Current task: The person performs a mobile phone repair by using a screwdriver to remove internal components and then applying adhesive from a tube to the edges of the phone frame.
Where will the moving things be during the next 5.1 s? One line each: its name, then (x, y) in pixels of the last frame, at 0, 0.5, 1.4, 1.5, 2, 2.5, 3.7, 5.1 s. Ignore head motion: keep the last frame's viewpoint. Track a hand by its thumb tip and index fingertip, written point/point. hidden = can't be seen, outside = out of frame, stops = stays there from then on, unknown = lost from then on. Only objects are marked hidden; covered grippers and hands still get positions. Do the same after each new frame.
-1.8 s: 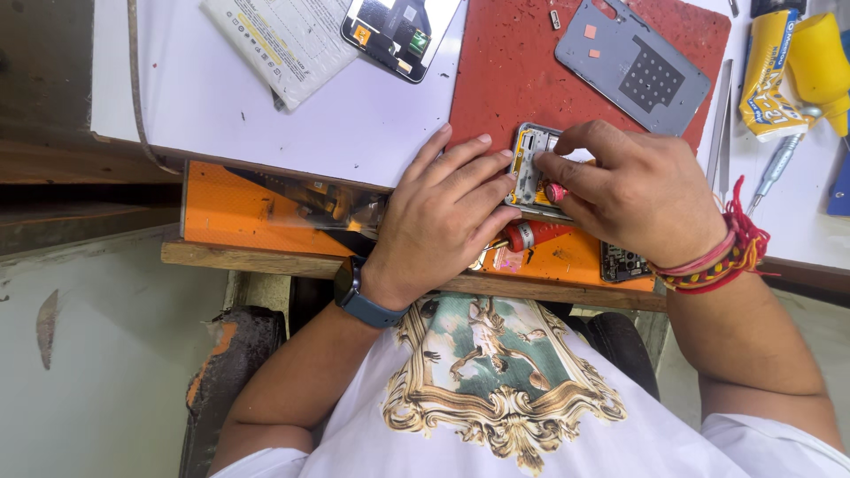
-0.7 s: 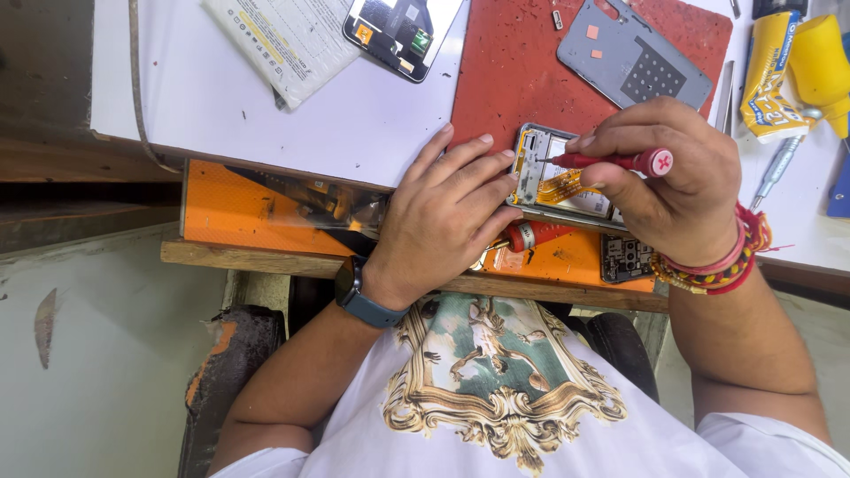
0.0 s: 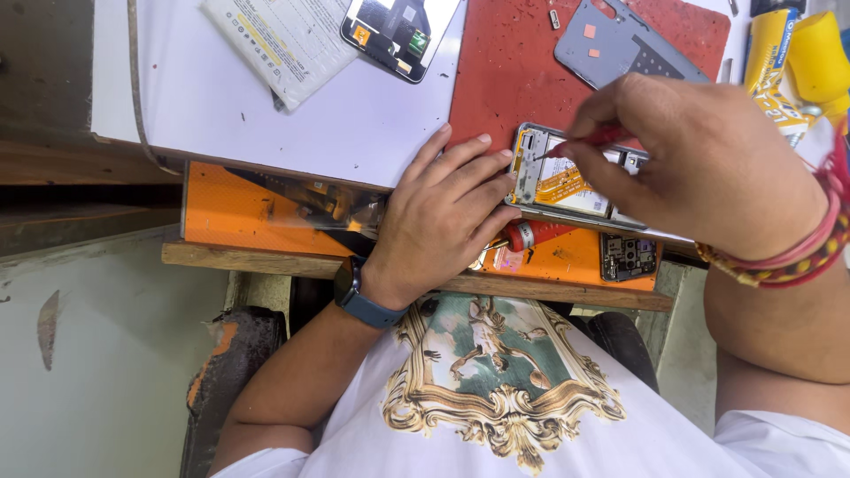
red precision screwdriver: (595, 139) (604, 139) (688, 98) (690, 100) (688, 86) (704, 85) (574, 124) (639, 113)
right hand: (567, 158)/(587, 133) (573, 153)/(595, 131) (635, 138)/(688, 41) (645, 130)/(681, 47) (663, 92)/(667, 86) (672, 94)/(699, 97) (550, 137)/(560, 122) (612, 108)/(621, 102)

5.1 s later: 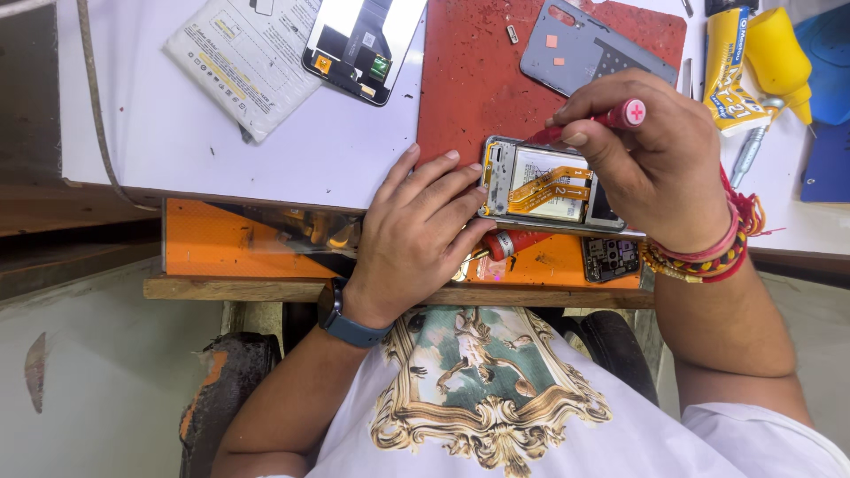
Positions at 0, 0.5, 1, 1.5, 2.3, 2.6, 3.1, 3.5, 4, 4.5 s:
red precision screwdriver: (584, 126) (574, 135) (577, 115) (562, 121) (768, 136) (749, 139) (756, 139) stops
yellow and blue adhesive tube: (726, 65) (726, 65) (726, 65) (726, 65) (726, 65) (726, 65) (776, 37) (720, 111) (537, 260) (518, 242)
left hand: (488, 227)/(482, 195) (488, 226)/(482, 195) (485, 225)/(479, 196) (484, 225)/(478, 196) (485, 229)/(481, 198) (483, 230)/(477, 202) (487, 237)/(488, 200) (536, 276)/(523, 184) (498, 258)/(490, 207) (480, 239)/(459, 169)
right hand: (565, 120)/(573, 114) (559, 150)/(564, 129) (548, 136)/(577, 91) (545, 148)/(558, 92) (747, 147)/(810, 104) (728, 153)/(772, 125) (753, 121)/(763, 97) (735, 203)/(730, 192) (603, 257)/(599, 240) (544, 283)/(538, 284)

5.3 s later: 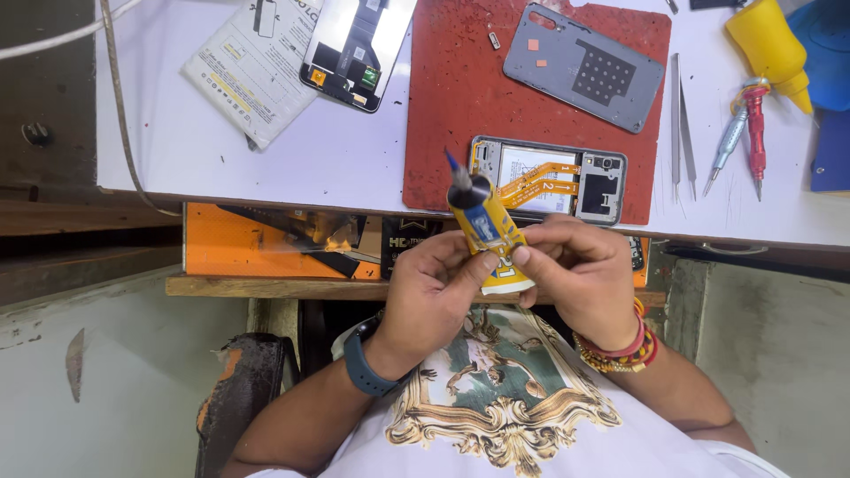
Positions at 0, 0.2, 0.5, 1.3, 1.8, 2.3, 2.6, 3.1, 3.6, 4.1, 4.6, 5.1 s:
yellow and blue adhesive tube: (487, 231) (502, 227) (516, 225) (609, 186) (555, 178) (541, 176) (534, 179) (526, 177) (522, 176) (517, 173) (517, 165) (514, 154)
left hand: (491, 259)/(501, 243) (508, 262)/(504, 219) (525, 286)/(514, 232) (498, 263)/(490, 256) (470, 226)/(460, 181) (470, 225)/(463, 188) (469, 225)/(464, 188) (467, 225)/(463, 186) (467, 224)/(462, 188) (467, 226)/(462, 189) (466, 224)/(456, 175) (466, 225)/(458, 184)
right hand: (523, 255)/(518, 239) (531, 243)/(527, 228) (541, 240)/(533, 227) (671, 185)/(655, 168) (601, 166)/(599, 151) (586, 164)/(583, 153) (579, 166)/(578, 151) (568, 155)/(566, 143) (563, 151)/(563, 138) (559, 148)/(559, 138) (559, 134)/(557, 123) (552, 118)/(552, 106)

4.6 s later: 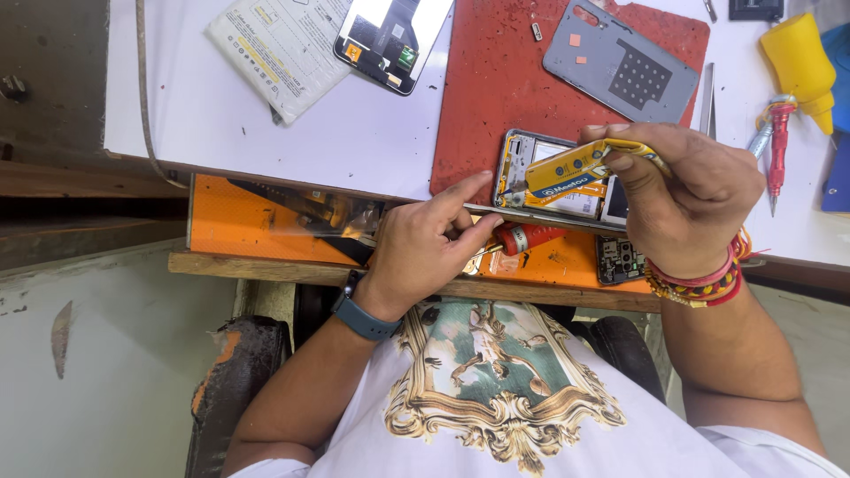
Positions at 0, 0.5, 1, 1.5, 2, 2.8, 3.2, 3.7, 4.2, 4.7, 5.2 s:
yellow and blue adhesive tube: (576, 169) (575, 158) (570, 152) (561, 154) (561, 135) (562, 119) (566, 103) (563, 102) (576, 83) (595, 88) (604, 90)
right hand: (616, 139)/(614, 127) (611, 122)/(612, 109) (601, 118)/(606, 114) (590, 126)/(595, 116) (597, 98)/(599, 92) (593, 84)/(596, 73) (599, 65)/(597, 61) (600, 65)/(596, 59) (605, 42)/(608, 35) (648, 72)/(639, 45) (656, 72)/(648, 50)

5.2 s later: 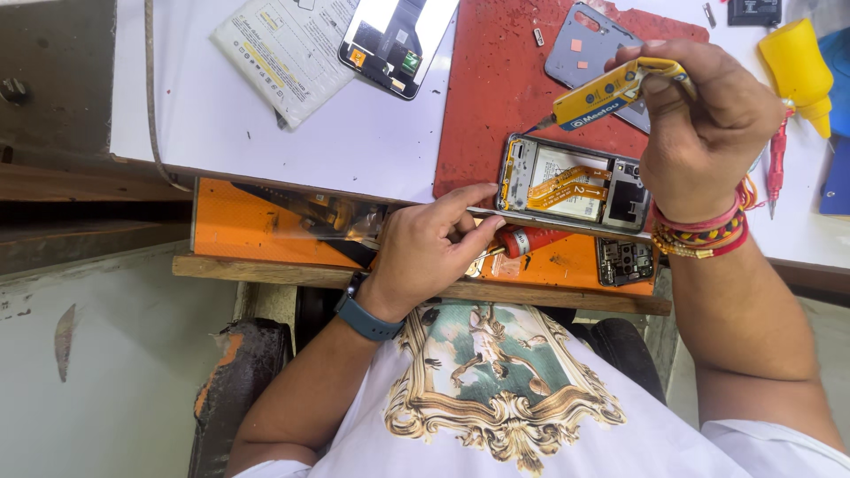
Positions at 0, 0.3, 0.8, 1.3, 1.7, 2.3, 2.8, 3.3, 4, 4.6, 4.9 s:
yellow and blue adhesive tube: (606, 94) (605, 96) (601, 94) (606, 99) (617, 111) (609, 113) (599, 111) (608, 118) (620, 120) (639, 124) (654, 129)
right hand: (658, 76)/(649, 55) (652, 72)/(650, 59) (621, 76)/(626, 55) (644, 70)/(650, 64) (794, 38)/(693, 99) (756, 12)/(686, 97) (737, 1)/(674, 83) (754, 6)/(689, 97) (771, 13)/(700, 102) (790, 35)/(719, 115) (815, 45)/(737, 123)

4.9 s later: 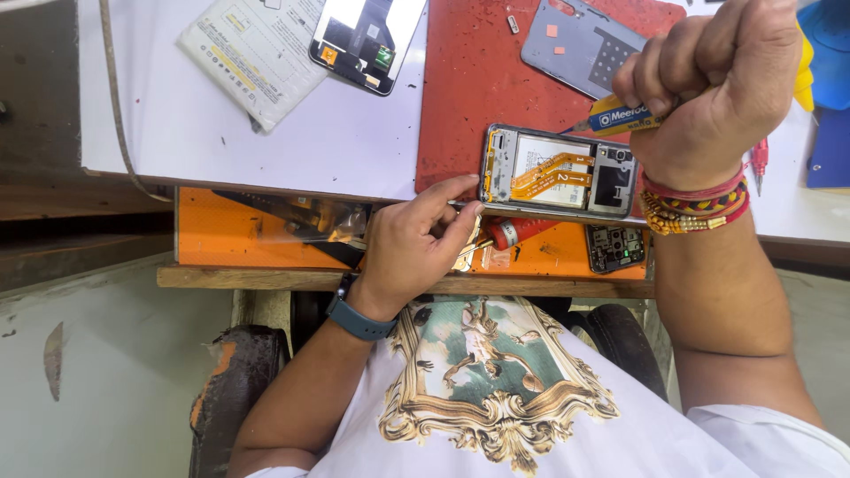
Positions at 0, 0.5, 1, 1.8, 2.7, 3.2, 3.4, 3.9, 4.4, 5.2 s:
yellow and blue adhesive tube: (634, 113) (662, 118) (684, 124) (713, 131) (715, 148) (715, 162) (714, 167) (775, 144) (790, 136) (761, 144)
right hand: (792, 15)/(719, 102) (835, 20)/(749, 112) (847, 35)/(772, 115) outside/(801, 122) outside/(796, 146) outside/(794, 163) outside/(790, 172) outside/(817, 135) outside/(837, 143) (818, 135)/(834, 116)

